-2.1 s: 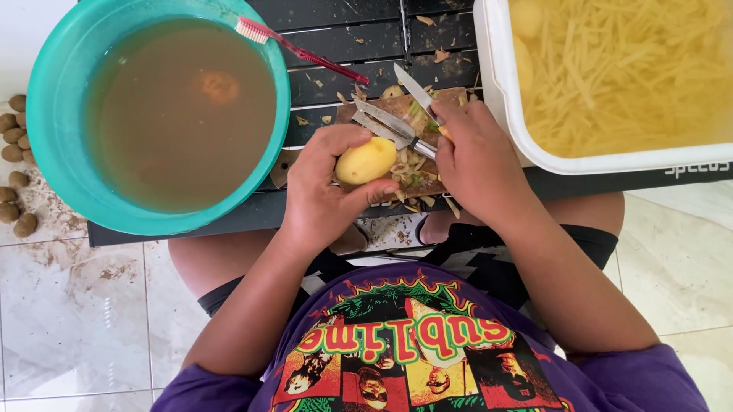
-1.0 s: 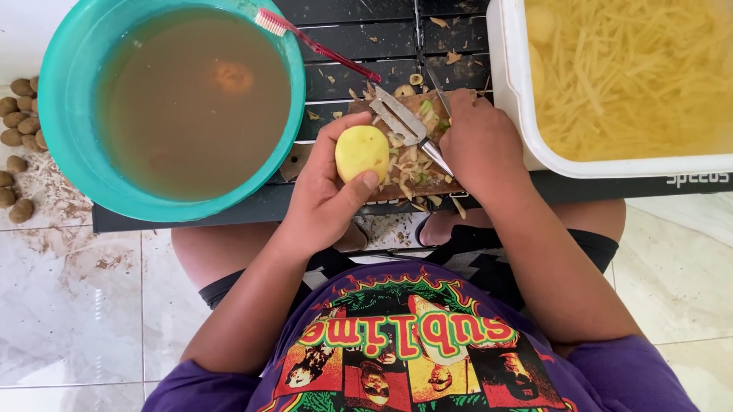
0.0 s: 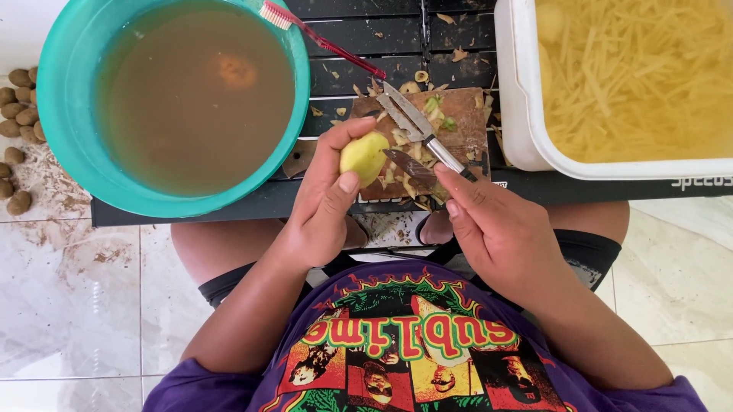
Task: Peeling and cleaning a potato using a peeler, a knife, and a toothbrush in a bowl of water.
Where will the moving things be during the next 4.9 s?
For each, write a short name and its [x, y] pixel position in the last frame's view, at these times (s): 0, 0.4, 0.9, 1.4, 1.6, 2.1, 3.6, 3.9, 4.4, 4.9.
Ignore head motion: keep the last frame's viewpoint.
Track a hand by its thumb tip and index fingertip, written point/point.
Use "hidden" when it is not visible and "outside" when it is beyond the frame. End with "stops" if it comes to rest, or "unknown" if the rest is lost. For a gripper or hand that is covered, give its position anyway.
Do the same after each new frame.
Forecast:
peeled yellow potato: [364, 158] [368, 158] [370, 158] [365, 153] [366, 155] [370, 161] [391, 181] [375, 190] [372, 192] [392, 180]
orange-handled knife: [440, 185] [444, 206] [447, 229] [446, 241] [443, 247] [464, 212] [416, 213] [406, 210] [450, 162] [450, 161]
left hand: [347, 175]/[371, 121] [355, 176]/[382, 135] [377, 183]/[369, 164] [374, 170]/[373, 176] [379, 178]/[373, 181] [373, 189]/[360, 145] [390, 203]/[388, 156] [392, 196]/[381, 167] [406, 199]/[366, 171] [413, 184]/[416, 141]
right hand: [456, 203]/[438, 166] [451, 215]/[434, 174] [450, 229]/[427, 189] [445, 234]/[421, 203] [439, 238]/[409, 211] [460, 217]/[453, 178] [419, 234]/[413, 206] [412, 229]/[405, 203] [448, 185]/[449, 166] [445, 169]/[455, 145]

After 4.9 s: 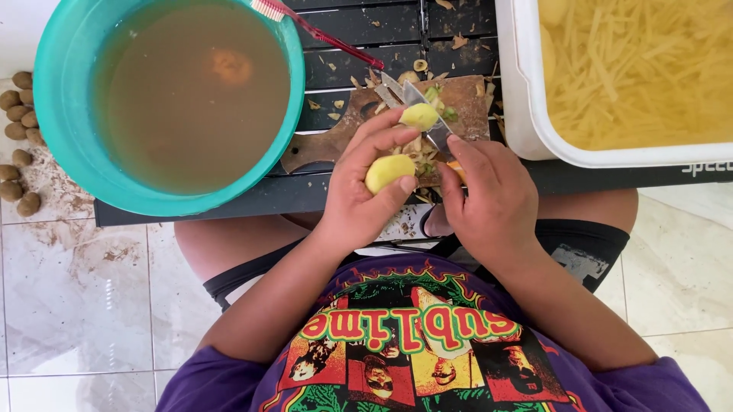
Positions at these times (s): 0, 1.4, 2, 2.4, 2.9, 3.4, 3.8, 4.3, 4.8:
peeled yellow potato: [389, 173] [380, 134] [391, 148] [392, 147] [396, 147] [400, 152] [407, 160] [376, 153] [373, 154]
orange-handled knife: [449, 152] [474, 174] [448, 188] [446, 192] [445, 193] [444, 195] [423, 182] [430, 173] [423, 165]
thin potato slice: hidden hidden hidden hidden hidden hidden [419, 153] [398, 137] [392, 135]
left hand: [411, 177]/[414, 133] [383, 166]/[374, 98] [398, 176]/[386, 116] [393, 172]/[377, 114] [388, 171]/[376, 119] [390, 175]/[377, 124] [403, 182]/[387, 132] [400, 171]/[377, 119] [385, 168]/[365, 120]
right hand: [444, 161]/[454, 136] [470, 185]/[473, 157] [444, 205]/[451, 181] [442, 205]/[444, 183] [441, 204]/[443, 184] [436, 206]/[441, 185] [425, 194]/[429, 173] [428, 187]/[433, 168] [425, 178]/[429, 160]

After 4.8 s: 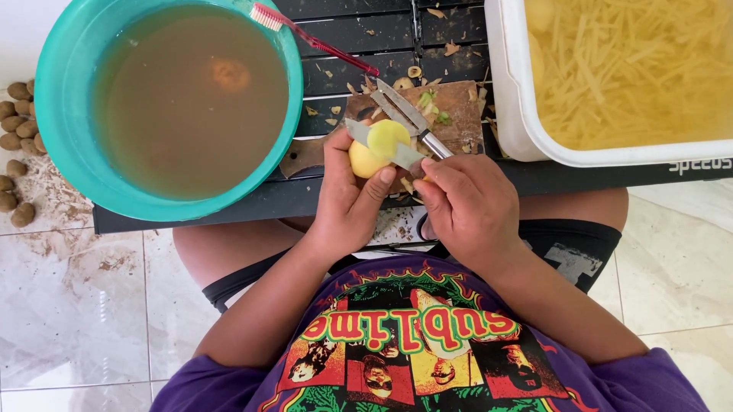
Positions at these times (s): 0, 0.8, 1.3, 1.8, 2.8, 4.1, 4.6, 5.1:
peeled yellow potato: [370, 157] [401, 191] [383, 166] [389, 151] [396, 158] [367, 161] stops
orange-handled knife: [419, 167] [466, 99] [457, 123] [458, 126] [458, 131] [458, 191] [455, 193] [448, 204]
thin potato slice: [388, 138] [416, 180] [422, 152] hidden hidden hidden hidden hidden
left hand: [382, 170]/[362, 124] [414, 186]/[416, 170] [410, 194]/[392, 138] [401, 174]/[394, 126] [368, 173]/[346, 101] [370, 190]/[373, 149] [385, 189]/[374, 141] [384, 181]/[362, 154]
right hand: [421, 179]/[425, 162] [459, 117]/[463, 98] [424, 141]/[429, 141] outside [412, 181]/[428, 134] [467, 203]/[448, 165] [463, 205]/[442, 168] [453, 209]/[432, 177]

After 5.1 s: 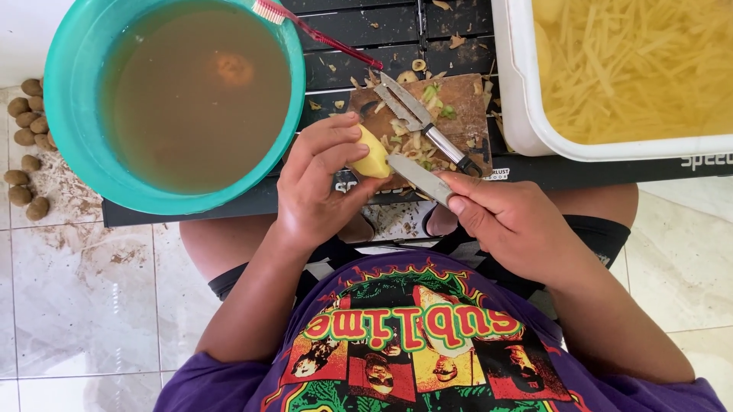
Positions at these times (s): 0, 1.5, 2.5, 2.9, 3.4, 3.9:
peeled yellow potato: [371, 154] [369, 178] [365, 188] [366, 187] [364, 185] [364, 180]
left hand: [385, 177]/[363, 150] [350, 179]/[386, 151] [351, 177]/[376, 168] [364, 185]/[377, 171] [374, 191]/[375, 166] [375, 181]/[375, 158]
right hand: [456, 205]/[435, 173] [464, 190]/[445, 168] [477, 198]/[451, 178] [472, 207]/[449, 184] [457, 209]/[433, 187] [446, 205]/[426, 181]

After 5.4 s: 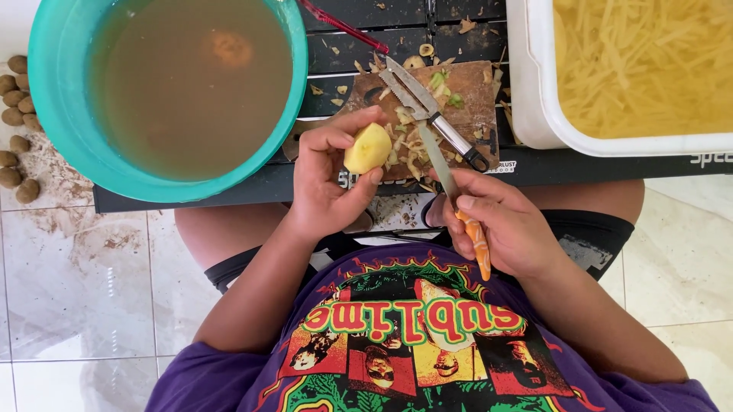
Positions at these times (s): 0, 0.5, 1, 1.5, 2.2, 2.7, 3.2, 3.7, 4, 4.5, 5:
peeled yellow potato: [368, 149] [370, 157] [379, 160] [340, 153] [345, 160] [343, 172] [355, 176] [346, 176] [345, 176] [351, 178] [351, 179]
orange-handled knife: [457, 204] [462, 194] [489, 148] [493, 140] [452, 65] [413, 26] [429, 23] stops
metal vegetable peeler: [435, 116] [435, 116] [435, 116] [435, 116] [435, 116] [435, 116] [436, 115] [499, 134] [461, 154] [466, 140] [446, 112]
left hand: [377, 169]/[346, 149] [374, 168]/[361, 151] [384, 178]/[369, 140] [331, 154]/[336, 121] [360, 183]/[352, 122] [364, 193]/[351, 147] [367, 193]/[359, 155] [361, 192]/[351, 151] [360, 192]/[352, 149] [363, 197]/[360, 146] [362, 197]/[360, 147]
right hand: [461, 203]/[440, 168] [465, 210]/[448, 169] [486, 165]/[485, 124] [493, 148]/[489, 124] [461, 101]/[449, 70] [422, 42]/[412, 17] [444, 136]/[449, 115] [500, 154]/[507, 130] [464, 175]/[471, 152] [476, 155]/[471, 134] [463, 122]/[451, 105]

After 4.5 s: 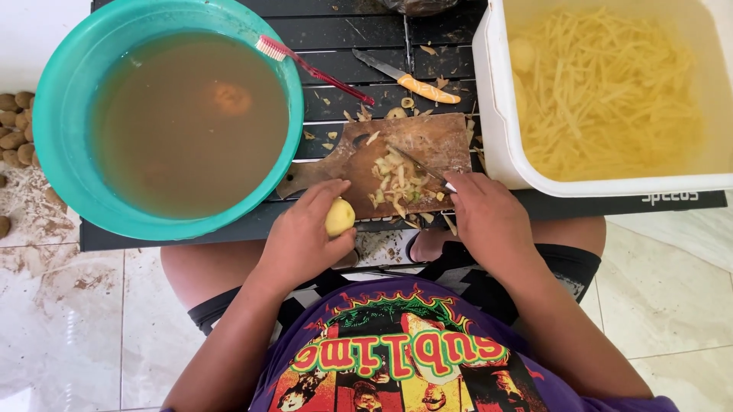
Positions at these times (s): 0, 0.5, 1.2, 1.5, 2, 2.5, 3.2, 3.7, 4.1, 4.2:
peeled yellow potato: [339, 216] [340, 217] [356, 201] [360, 208] [371, 213] [385, 257] [349, 253] [340, 251] [364, 221] [367, 215]
metal vegetable peeler: [443, 182] [425, 158] [484, 206] [455, 208] [450, 197] [471, 208] [422, 226] [426, 219] [478, 205] [477, 209]
pile of potato peelings: [400, 180] [402, 181] [405, 178] [407, 179] [407, 183] [405, 183] [405, 183] [410, 174] stops
left hand: [350, 233]/[347, 187] [349, 234]/[348, 187] [361, 217]/[366, 184] [363, 221]/[370, 192] [376, 230]/[380, 201] [381, 267]/[402, 242] [355, 272]/[373, 237] [348, 268]/[366, 234] [366, 240]/[374, 211] [370, 233]/[376, 206]
right hand: [453, 195]/[448, 176] [440, 165]/[429, 151] [490, 228]/[493, 203] [459, 227]/[462, 203] [461, 215]/[457, 192] [485, 228]/[481, 203] [436, 244]/[435, 227] [440, 239]/[438, 221] [483, 228]/[488, 201] [483, 233]/[488, 206]

